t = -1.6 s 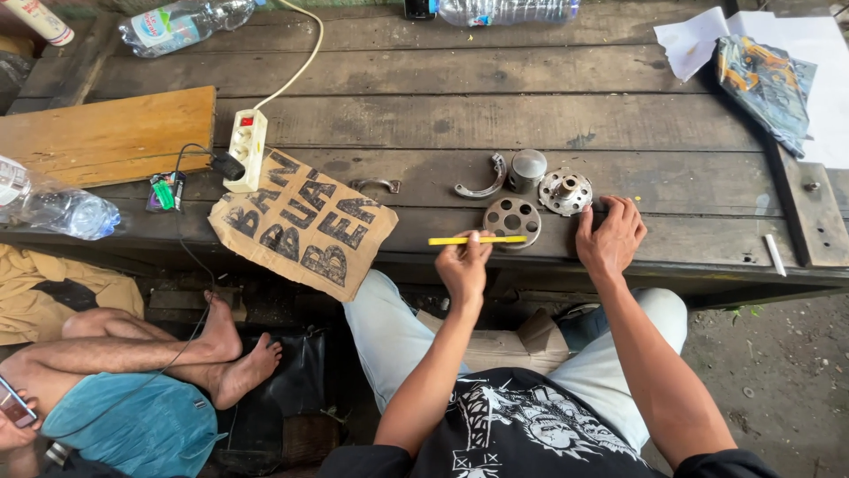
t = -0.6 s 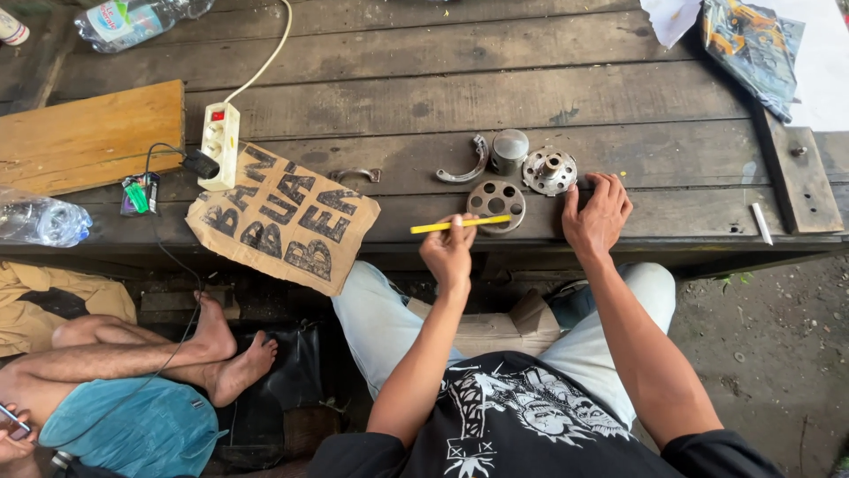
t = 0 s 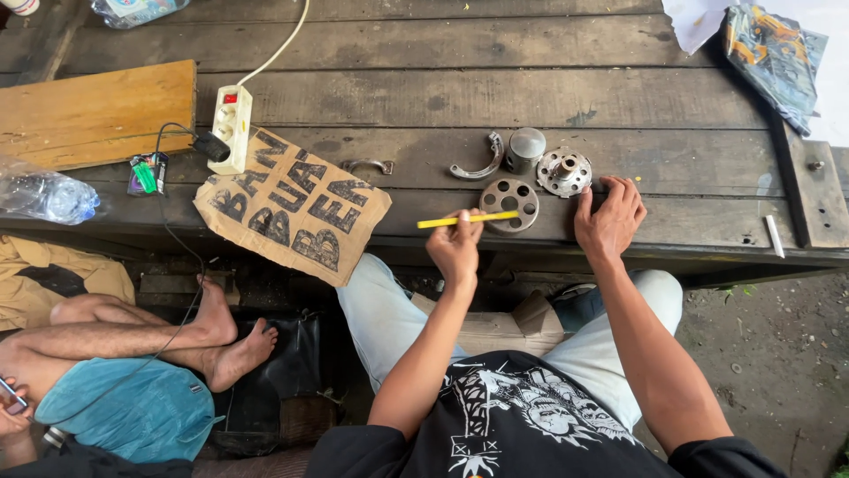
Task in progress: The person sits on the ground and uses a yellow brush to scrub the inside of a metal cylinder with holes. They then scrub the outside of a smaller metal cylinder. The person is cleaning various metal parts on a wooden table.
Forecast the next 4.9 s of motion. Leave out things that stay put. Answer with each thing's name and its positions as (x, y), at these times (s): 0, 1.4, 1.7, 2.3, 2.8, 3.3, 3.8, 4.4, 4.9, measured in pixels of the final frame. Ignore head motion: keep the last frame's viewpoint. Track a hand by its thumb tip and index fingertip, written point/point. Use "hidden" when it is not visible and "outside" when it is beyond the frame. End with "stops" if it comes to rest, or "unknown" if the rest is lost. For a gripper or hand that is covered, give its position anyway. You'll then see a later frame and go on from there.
yellow toothbrush: (468, 219) (453, 204) (451, 210) (454, 210) (449, 207) (467, 214) (440, 197) (470, 186) (459, 183)
left hand: (465, 212)/(467, 211) (452, 198)/(456, 197) (451, 204)/(453, 204) (454, 205)/(457, 203) (448, 201)/(451, 199) (469, 210)/(472, 207) (441, 191)/(445, 188) (473, 178)/(475, 179) (461, 175)/(463, 174)

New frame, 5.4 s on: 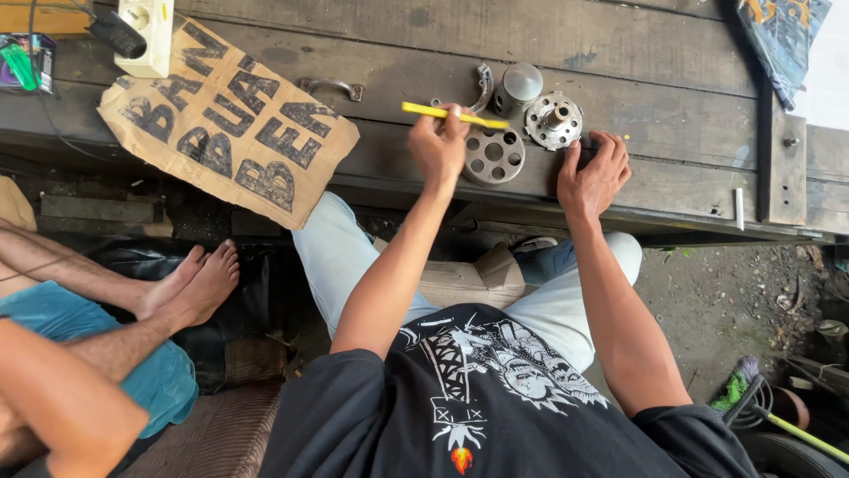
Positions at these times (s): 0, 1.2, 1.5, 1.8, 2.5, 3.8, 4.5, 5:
yellow toothbrush: (455, 116) (462, 144) (458, 152) (463, 149) (455, 167) (463, 158) (462, 155) (472, 135)
left hand: (459, 108)/(461, 107) (465, 138)/(467, 136) (459, 146)/(462, 144) (466, 142)/(468, 140) (459, 159)/(462, 157) (468, 150)/(469, 151) (466, 147)/(469, 147) (474, 128)/(477, 128)

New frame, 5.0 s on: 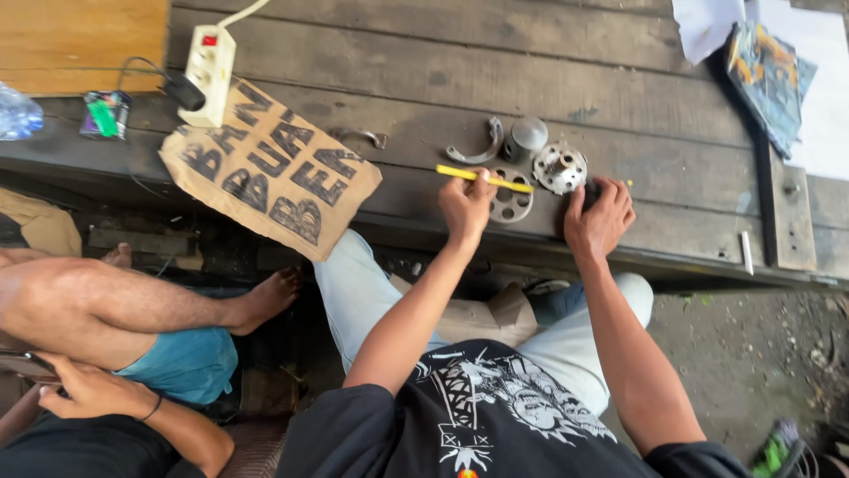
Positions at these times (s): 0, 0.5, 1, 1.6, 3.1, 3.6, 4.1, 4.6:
yellow toothbrush: (484, 179) (460, 169) (481, 172) (493, 175) (465, 184) (468, 196) (478, 199) (462, 206)
left hand: (486, 172)/(489, 173) (461, 162)/(461, 160) (480, 164)/(480, 163) (497, 167)/(498, 168) (465, 177)/(467, 176) (467, 188)/(468, 188) (480, 192)/(481, 191) (462, 200)/(464, 199)

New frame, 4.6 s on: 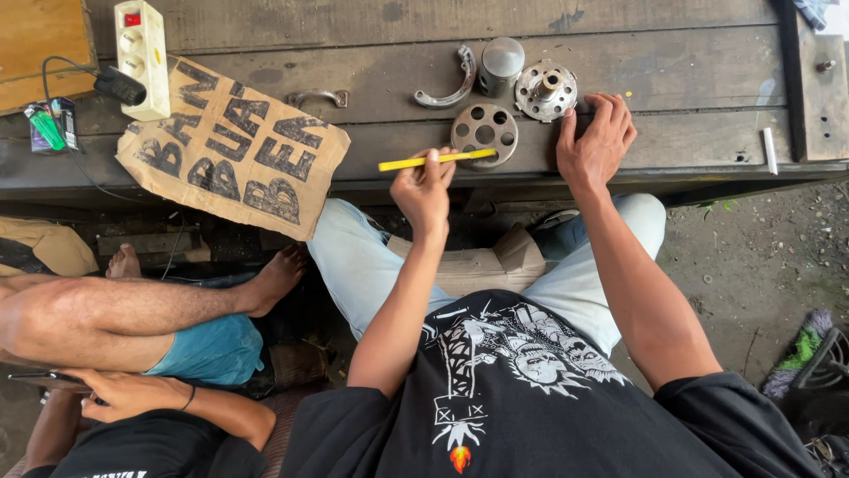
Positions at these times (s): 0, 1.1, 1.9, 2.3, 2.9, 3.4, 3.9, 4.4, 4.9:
yellow toothbrush: (438, 159) (429, 154) (429, 144) (417, 132) (446, 128) (439, 110) (441, 110) (474, 118) (452, 122)
left hand: (436, 153)/(438, 150) (430, 147)/(431, 145) (426, 136)/(431, 135) (413, 126)/(416, 123) (446, 120)/(448, 118) (436, 102)/(438, 101) (439, 101)/(442, 100) (476, 111)/(479, 109) (451, 113)/(456, 111)

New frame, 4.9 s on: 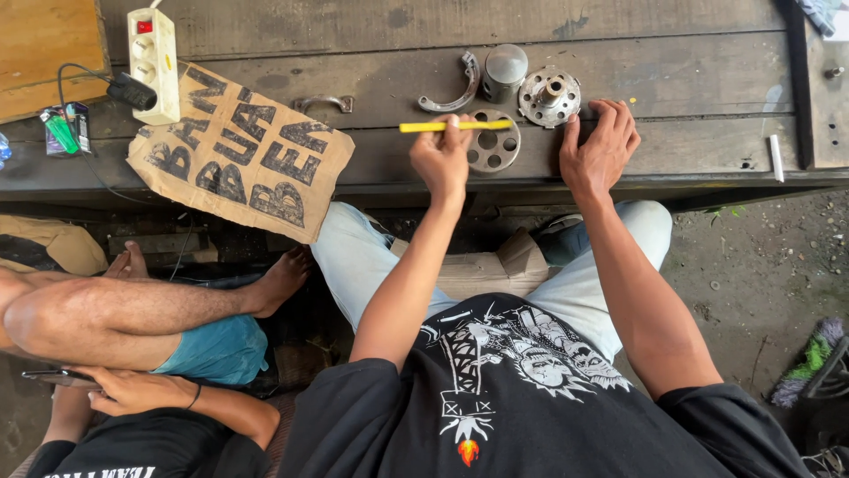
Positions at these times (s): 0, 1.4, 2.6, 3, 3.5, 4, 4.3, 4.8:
yellow toothbrush: (455, 126) (448, 142) (451, 154) (502, 138) (528, 190) (527, 147) (504, 146) (498, 146)
left hand: (454, 118)/(460, 115) (448, 134)/(451, 132) (450, 148)/(452, 146) (514, 140)/(518, 130) (524, 190)/(526, 199) (416, 154)/(413, 141) (472, 160)/(443, 122) (491, 181)/(452, 122)
right hand: (574, 118)/(592, 108) (572, 121)/(591, 109) (571, 119)/(590, 108) (565, 138)/(588, 111) (533, 207)/(534, 182) (547, 167)/(539, 149) (520, 163)/(508, 149) (513, 160)/(502, 143)

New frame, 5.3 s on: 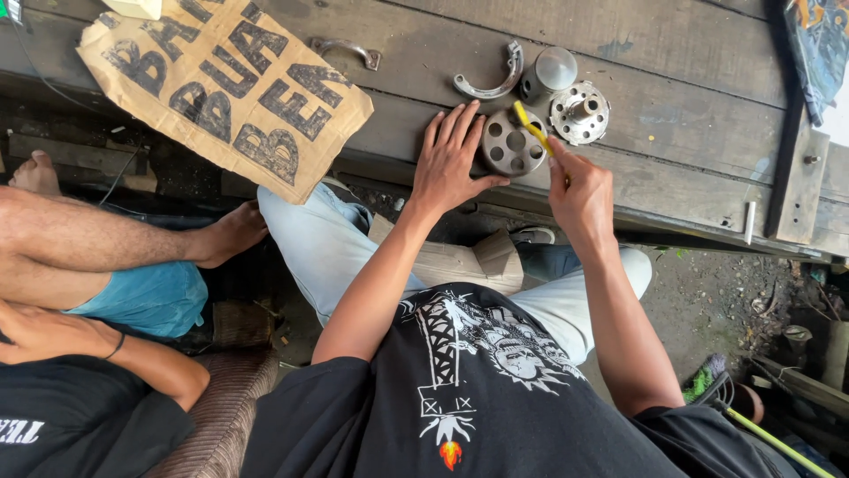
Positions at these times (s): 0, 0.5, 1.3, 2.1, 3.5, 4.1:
yellow toothbrush: (543, 141) (522, 162) (548, 176) (565, 174) (546, 150) (529, 143)
right hand: (555, 163)/(549, 140) (535, 182)/(528, 158) (561, 198)/(555, 175) (582, 197)/(574, 176) (561, 173)/(554, 153) (541, 164)/(533, 146)

